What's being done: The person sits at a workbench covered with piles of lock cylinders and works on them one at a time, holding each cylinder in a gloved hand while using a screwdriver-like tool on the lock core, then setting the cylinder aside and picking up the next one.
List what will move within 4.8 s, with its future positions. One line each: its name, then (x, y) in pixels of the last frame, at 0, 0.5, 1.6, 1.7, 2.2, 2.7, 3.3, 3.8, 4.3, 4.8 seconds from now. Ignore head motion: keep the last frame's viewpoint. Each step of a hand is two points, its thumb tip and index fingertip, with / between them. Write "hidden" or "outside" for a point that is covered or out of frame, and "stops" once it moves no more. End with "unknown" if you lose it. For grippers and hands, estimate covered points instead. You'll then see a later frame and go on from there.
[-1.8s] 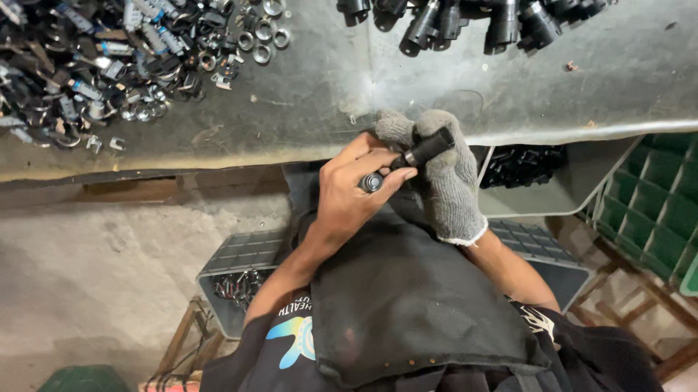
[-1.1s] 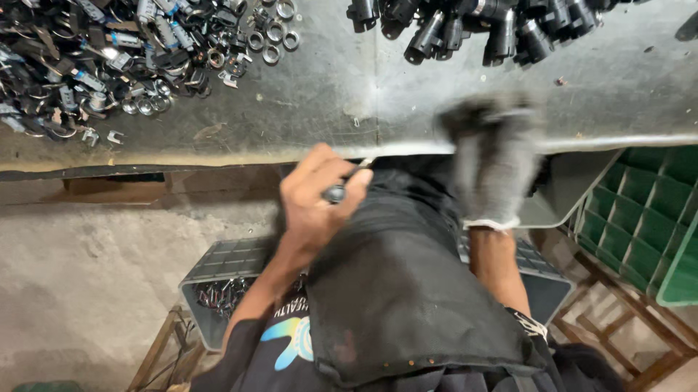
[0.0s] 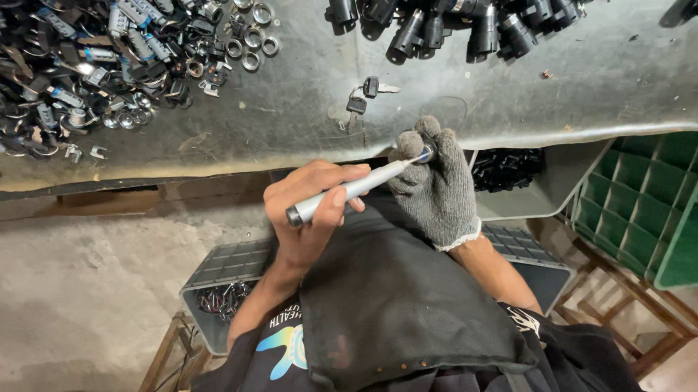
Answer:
silver screwdriver tool: (351, 189) (371, 203) (370, 188) (367, 186) (368, 191) (391, 205) (371, 234) (373, 194) (390, 199) (389, 205)
black lock cylinder with blue core: (423, 155) (431, 155) (431, 154) (430, 155) (435, 157) (427, 189) (433, 219) (416, 175) (416, 197) (423, 196)
left hand: (340, 186)/(358, 165) (374, 207)/(379, 183) (356, 196)/(378, 184) (357, 195)/(381, 183) (348, 223)/(391, 183) (357, 242)/(391, 195) (360, 257)/(396, 226) (365, 213)/(385, 177) (355, 228)/(387, 192) (355, 233)/(383, 198)
right hand: (450, 135)/(429, 129) (443, 133)/(427, 144) (428, 159)/(407, 156) (417, 170)/(403, 150) (418, 167)/(415, 162) (421, 201)/(396, 187) (406, 229)/(396, 218) (390, 175)/(386, 173) (391, 223)/(387, 184) (399, 213)/(396, 185)

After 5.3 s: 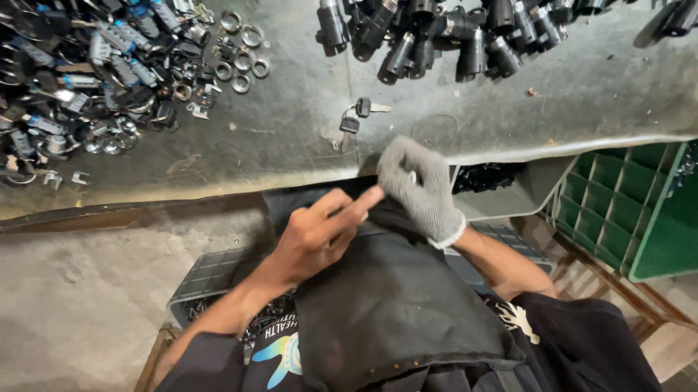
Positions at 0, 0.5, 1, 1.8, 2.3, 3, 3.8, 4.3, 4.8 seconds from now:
silver screwdriver tool: (354, 216) (366, 172) (355, 181) (374, 166) (382, 163) (266, 160) (352, 117) (354, 185) (365, 184)
black lock cylinder with blue core: (412, 174) (404, 142) (410, 149) (421, 138) (432, 126) (433, 136) (434, 150) (428, 173) (416, 178)
pair of black-headed keys: (358, 117) (358, 117) (358, 117) (358, 117) (358, 117) (366, 116) (375, 116) (392, 176) (392, 183)
left hand: (357, 216)/(375, 188) (366, 183)/(372, 154) (364, 180)/(378, 151) (376, 171)/(386, 141) (387, 168)/(393, 140) (269, 168)/(267, 142) (371, 126)/(359, 110) (383, 175)/(374, 166) (391, 179)/(377, 177)
right hand: (381, 170)/(386, 172) (389, 137)/(398, 133) (391, 131)/(396, 140) (408, 111)/(411, 131) (413, 100)/(414, 125) (304, 105)/(322, 41) (425, 161)/(424, 135) (415, 176)/(417, 160) (407, 175)/(418, 154)

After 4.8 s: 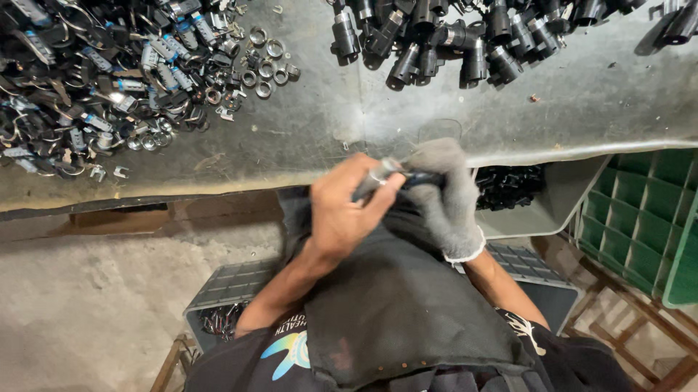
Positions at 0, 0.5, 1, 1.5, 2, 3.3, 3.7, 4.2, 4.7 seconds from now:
silver screwdriver tool: (373, 181) (366, 184) (320, 197) (339, 233) (350, 229) (298, 256) (342, 254) (349, 266) (360, 243)
black lock cylinder with blue core: (423, 179) (424, 180) (424, 189) (409, 210) (405, 222) (411, 242) (428, 255) (425, 249) hidden
left hand: (398, 177)/(385, 175) (395, 188)/(385, 173) (307, 194)/(320, 179) (365, 230)/(357, 205) (389, 223)/(374, 222) (343, 234)/(334, 239) (382, 233)/(364, 238) (383, 236)/(363, 245) (389, 240)/(362, 243)
right hand: (415, 176)/(424, 156) (413, 198)/(419, 159) (407, 207)/(406, 167) (402, 221)/(391, 186) (398, 232)/(384, 203) (401, 258)/(393, 238) (412, 264)/(402, 250) (414, 262)/(399, 243) (406, 274)/(393, 249)

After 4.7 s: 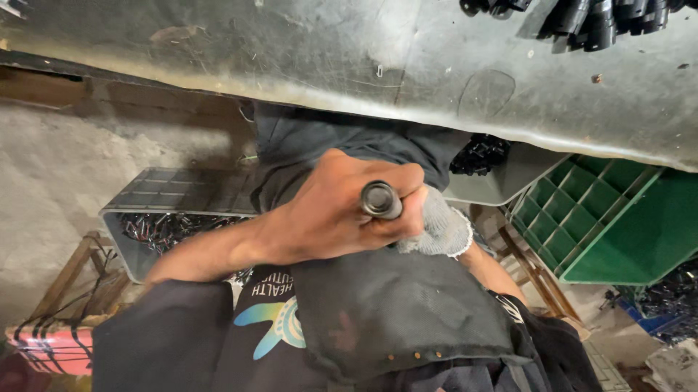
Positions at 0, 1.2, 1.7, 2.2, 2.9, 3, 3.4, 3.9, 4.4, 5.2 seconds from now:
silver screwdriver tool: (381, 200) (330, 209) (230, 182) (250, 178) (362, 148) (374, 154) (373, 173) (346, 164) (370, 147) (255, 134)
black lock cylinder with blue core: hidden (371, 199) outside hidden hidden hidden hidden hidden hidden hidden
black lock cylinder with silver cap: hidden hidden hidden hidden hidden hidden hidden (602, 70) (439, 156) (472, 112)
single black-headed key: hidden hidden hidden hidden hidden hidden hidden (591, 9) (400, 148) (323, 119)
left hand: (417, 205)/(385, 202) (336, 197)/(321, 204) (239, 161)/(266, 164) (264, 160)/(280, 156) (401, 157)/(403, 113) (415, 164)/(414, 111) (409, 173)/(406, 134) (385, 169)/(380, 128) (418, 174)/(408, 135) (331, 127)/(312, 115)
right hand: (390, 230)/(381, 201) (351, 211)/(345, 192) outside outside (487, 163)/(521, 146) (507, 153)/(543, 144) (546, 45)/(610, 24) (564, 75)/(615, 64) (423, 170)/(442, 131) (465, 116)/(483, 97)

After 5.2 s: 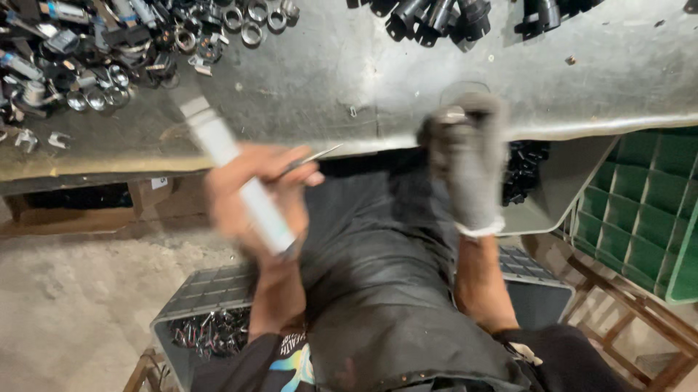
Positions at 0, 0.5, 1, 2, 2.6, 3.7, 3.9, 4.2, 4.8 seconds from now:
silver screwdriver tool: (238, 180) (301, 196) (360, 210) (363, 220) (367, 207) (349, 175) (348, 168) (357, 142) (367, 131)
black lock cylinder with silver cap: (453, 120) (433, 156) (425, 160) hidden hidden (400, 127) (401, 144) (408, 107) (426, 97)
single black-headed key: (308, 160) (336, 89) stops
left hand: (308, 159)/(288, 153) (320, 243)/(320, 147) (364, 199)/(374, 177) (361, 205)/(373, 196) (377, 234)/(372, 180) (355, 171)/(362, 143) (351, 170)/(360, 140) (363, 142)/(375, 110) (379, 132)/(382, 105)
right hand: (447, 125)/(457, 103) (418, 168)/(430, 136) (429, 166)/(422, 143) (408, 169)/(402, 176) (413, 162)/(408, 166) (383, 126)/(383, 96) (388, 158)/(391, 141) (392, 128)/(389, 91) (396, 82)/(401, 91)

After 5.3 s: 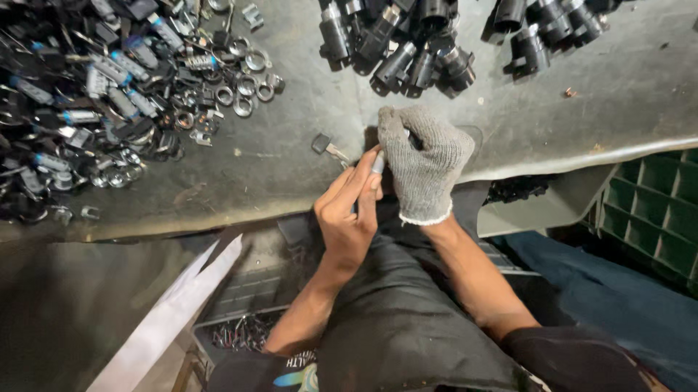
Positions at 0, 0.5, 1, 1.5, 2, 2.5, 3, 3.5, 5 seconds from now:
silver screwdriver tool: (371, 174) (328, 193) (318, 139) (293, 146) (329, 236) (339, 239) (356, 242) (330, 227) (320, 285)
black lock cylinder with silver cap: (413, 138) (384, 133) (373, 133) (260, 71) (406, 211) (405, 223) (396, 229) (382, 227) (419, 266)
single black-headed key: (327, 147) (327, 147) (317, 151) (307, 154) (356, 238) (376, 233) (363, 230) (352, 227) (381, 267)
left hand: (376, 172)/(374, 146) (328, 190)/(325, 162) (332, 140)/(314, 128) (314, 153)/(286, 142) (362, 237)/(339, 225) (369, 234)/(355, 228) (383, 234)/(365, 238) (362, 230)/(350, 221) (371, 287)/(357, 268)
right hand: (382, 113)/(390, 120) (370, 133)/(367, 123) (343, 133)/(356, 104) (231, 86)/(262, 62) (436, 181)/(400, 198) (382, 207)/(390, 205) (407, 219)/(384, 204) (377, 247)/(377, 199) (414, 255)/(419, 238)

